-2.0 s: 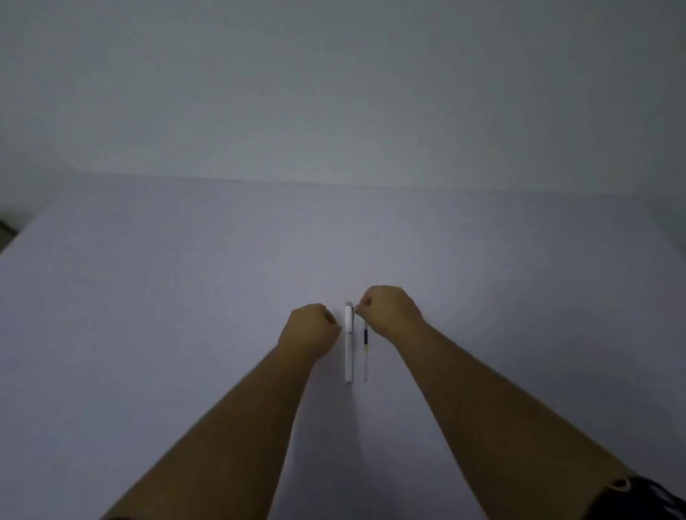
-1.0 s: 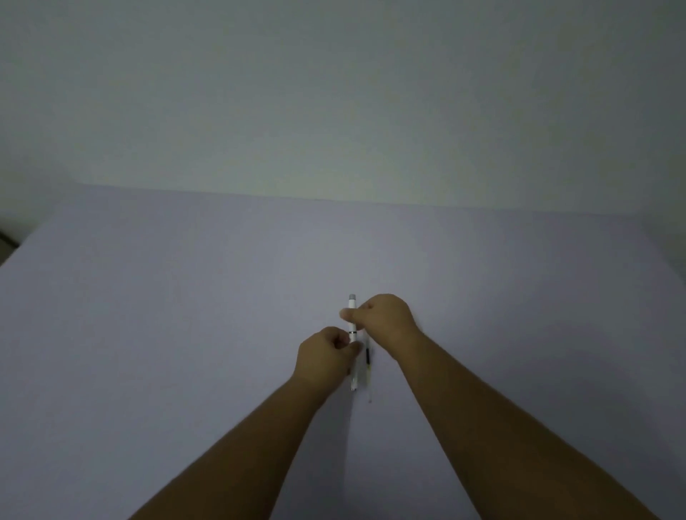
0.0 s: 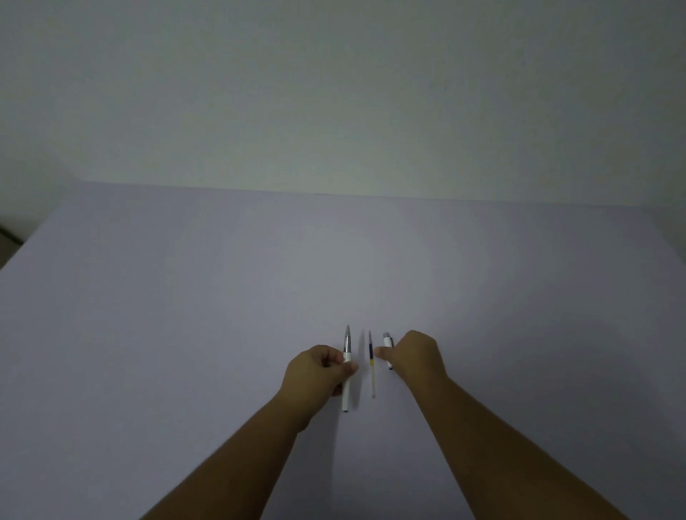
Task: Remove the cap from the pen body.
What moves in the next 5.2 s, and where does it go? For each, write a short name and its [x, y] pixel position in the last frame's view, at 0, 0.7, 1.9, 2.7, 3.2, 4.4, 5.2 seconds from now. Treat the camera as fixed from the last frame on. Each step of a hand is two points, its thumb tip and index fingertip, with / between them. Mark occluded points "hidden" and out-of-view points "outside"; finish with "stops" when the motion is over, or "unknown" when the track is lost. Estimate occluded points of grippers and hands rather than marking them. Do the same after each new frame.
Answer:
white pen barrel: [346, 383] [353, 367] [355, 346] [354, 345] [353, 345] [352, 339] [349, 338]
silver pen tip section: [347, 339] [361, 321] [375, 332] [368, 340] [366, 339] [367, 332] [422, 297]
left hand: [353, 362]/[347, 366] [360, 344]/[360, 353] [357, 343]/[357, 348] [357, 340]/[354, 347] [355, 341]/[355, 343] stops
right hand: [374, 348]/[398, 357] [347, 323]/[357, 330] [369, 336]/[365, 329] [358, 331]/[367, 334] [369, 338]/[368, 331] [362, 321]/[370, 324] [411, 288]/[416, 281]

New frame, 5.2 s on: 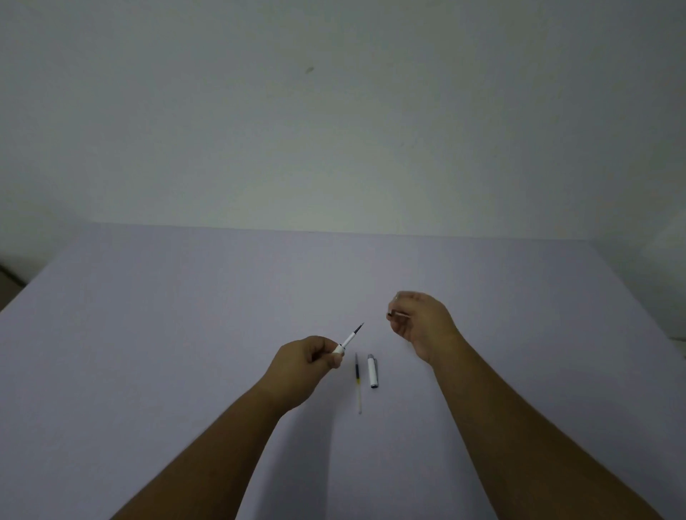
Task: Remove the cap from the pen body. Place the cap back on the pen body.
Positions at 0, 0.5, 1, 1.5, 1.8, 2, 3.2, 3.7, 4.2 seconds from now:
white pen barrel: [337, 352] [334, 358] [338, 361] [347, 350] [342, 353] [340, 355] [320, 364] [308, 361] [319, 359]
silver pen tip section: [398, 314] [383, 371] [381, 372] [381, 372] [381, 372] [381, 372] hidden hidden hidden
white pen refill: [352, 336] [345, 335] [348, 339] [361, 320] [395, 334] [393, 367] hidden [383, 387] [383, 387]
clear refill with dark ink: [358, 383] [358, 383] [358, 383] [358, 383] [358, 383] [358, 383] [352, 399] [327, 349] [335, 349]
left hand: [338, 354]/[341, 358] [338, 361]/[339, 364] [341, 363]/[341, 366] [349, 351]/[352, 355] [342, 356]/[344, 359] [343, 357]/[343, 360] [322, 366]/[323, 368] [310, 360]/[310, 361] [321, 357]/[320, 357]
right hand: [389, 309]/[393, 302] [386, 376]/[389, 381] [390, 364]/[392, 365] [365, 303]/[365, 305] [393, 318]/[396, 321] [387, 356]/[394, 362] [360, 388]/[355, 393] [336, 339]/[332, 342] [347, 345]/[323, 338]

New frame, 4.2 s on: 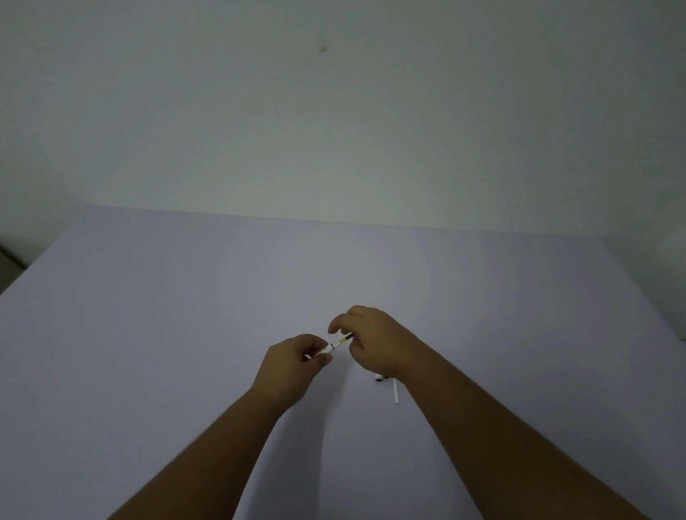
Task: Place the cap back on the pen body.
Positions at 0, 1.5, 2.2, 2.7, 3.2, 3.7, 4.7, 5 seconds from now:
white pen barrel: [326, 350] [331, 358] [332, 332] [332, 331] [340, 326] [342, 325] [345, 330] [346, 329]
silver pen tip section: hidden [381, 361] [367, 289] [365, 298] [359, 311] [361, 314] [364, 320] [367, 316]
clear refill with dark ink: [343, 341] [332, 335] [341, 320] [342, 321] hidden hidden hidden hidden
left hand: [327, 348]/[326, 348] [335, 347]/[334, 343] [337, 332]/[337, 330] [336, 331]/[339, 329] [343, 327]/[347, 328] [344, 326]/[345, 329] [350, 329]/[350, 331] [352, 327]/[351, 330]
right hand: [355, 337]/[330, 329] [387, 352]/[395, 363] [366, 289]/[364, 286] [362, 300]/[361, 298] [353, 314]/[351, 312] [347, 300]/[352, 314] [353, 307]/[361, 322] [354, 305]/[362, 320]

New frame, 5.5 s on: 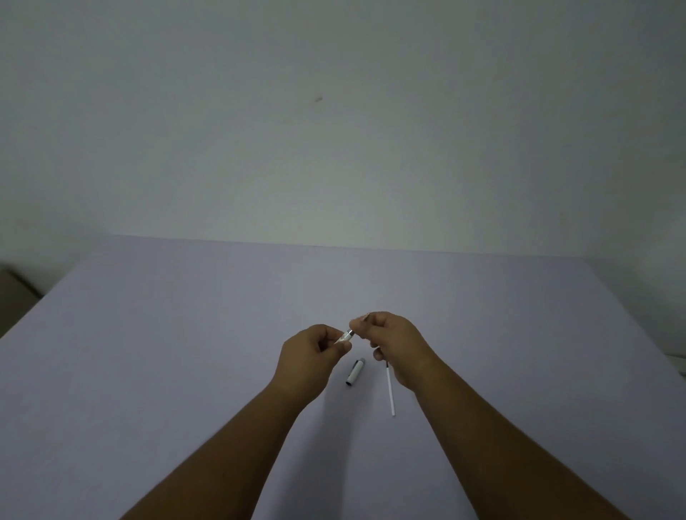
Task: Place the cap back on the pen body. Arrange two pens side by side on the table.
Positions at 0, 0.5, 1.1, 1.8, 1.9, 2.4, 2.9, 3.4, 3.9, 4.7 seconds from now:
white pen barrel: [343, 339] [344, 332] [337, 332] [314, 368] [315, 369] [334, 356] [346, 359] [350, 366] [361, 399] [363, 401]
white pen cap with clip: [355, 372] [355, 372] [355, 372] [353, 367] [354, 358] [368, 287] [366, 311] [358, 322] [359, 359] [364, 361]
silver pen tip section: [359, 325] [359, 316] [350, 320] [323, 331] [325, 332] [352, 317] hidden hidden hidden hidden
left hand: [348, 338]/[348, 340] [348, 330]/[347, 332] [337, 330]/[335, 332] [322, 347]/[323, 349] [324, 350]/[325, 348] [346, 341]/[351, 337] [357, 338]/[361, 341] [357, 348]/[358, 348] [365, 381]/[359, 382] [365, 383]/[356, 379]
right hand: [349, 319]/[350, 328] [353, 314]/[346, 315] [342, 313]/[340, 321] [352, 364]/[364, 357] [351, 356]/[360, 353] [365, 280]/[367, 279] [357, 307]/[357, 305] [383, 322]/[383, 329] [392, 384]/[392, 378] [379, 385]/[381, 379]

